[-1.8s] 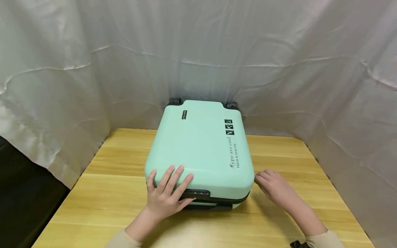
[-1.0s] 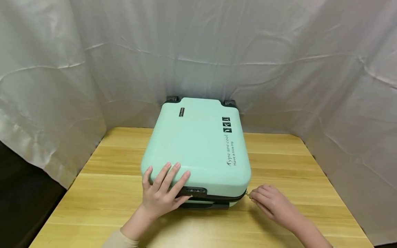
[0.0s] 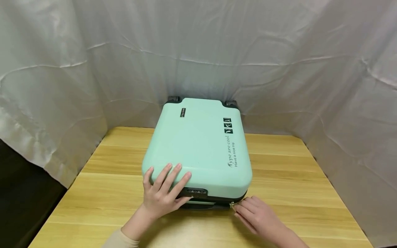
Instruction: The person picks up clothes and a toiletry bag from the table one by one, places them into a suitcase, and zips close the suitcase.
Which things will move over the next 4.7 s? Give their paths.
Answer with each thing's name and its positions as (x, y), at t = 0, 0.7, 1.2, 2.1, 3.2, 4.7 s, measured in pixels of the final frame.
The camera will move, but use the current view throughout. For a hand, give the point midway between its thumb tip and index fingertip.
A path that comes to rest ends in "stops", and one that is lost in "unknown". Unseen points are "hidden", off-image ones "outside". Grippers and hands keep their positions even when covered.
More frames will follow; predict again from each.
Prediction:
left hand: (192, 186) (192, 187) (190, 185) (176, 180) (179, 179) (163, 173)
right hand: (233, 211) (220, 211) (223, 214) (222, 213) (210, 213) (199, 215)

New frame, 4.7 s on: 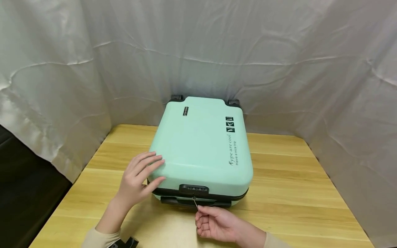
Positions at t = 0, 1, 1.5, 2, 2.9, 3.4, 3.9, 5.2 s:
left hand: (166, 170) (170, 204) (182, 208) (191, 206) (190, 208) (185, 208) (176, 208) (156, 204)
right hand: (200, 212) (234, 187) (235, 172) (223, 178) (225, 178) (226, 177) (226, 179) (223, 180)

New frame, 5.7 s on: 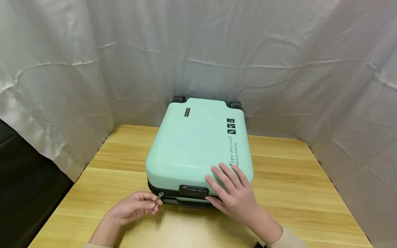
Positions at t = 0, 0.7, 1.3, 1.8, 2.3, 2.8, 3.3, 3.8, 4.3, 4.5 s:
left hand: (158, 205) (156, 204) (153, 203) (141, 194) (139, 181) (140, 179) (141, 176) (143, 178) (143, 177) (142, 174)

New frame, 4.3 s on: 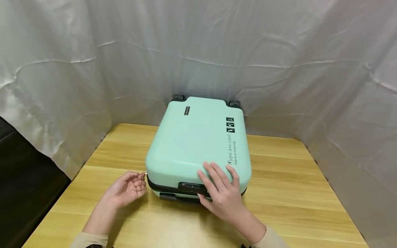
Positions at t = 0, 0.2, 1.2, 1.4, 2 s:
left hand: (142, 173) (142, 171) (146, 140) (149, 133) (164, 115)

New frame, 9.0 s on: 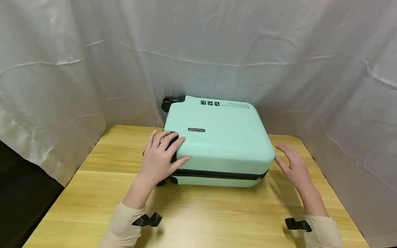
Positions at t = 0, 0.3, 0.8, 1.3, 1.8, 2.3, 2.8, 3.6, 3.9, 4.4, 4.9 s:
left hand: (188, 148) (178, 147) (175, 150) stops
right hand: (276, 152) (276, 160) (265, 182) (257, 186) (259, 187) (259, 186) (251, 187) (228, 187) (219, 187) (210, 186) (205, 185)

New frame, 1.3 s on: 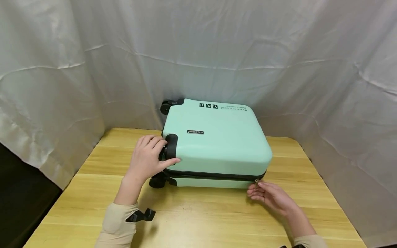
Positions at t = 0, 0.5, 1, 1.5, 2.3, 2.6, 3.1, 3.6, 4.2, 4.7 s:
right hand: (256, 186) (257, 188) (257, 187) (249, 188) (227, 188) (218, 188) (209, 187) (204, 187) (196, 186) (195, 187)

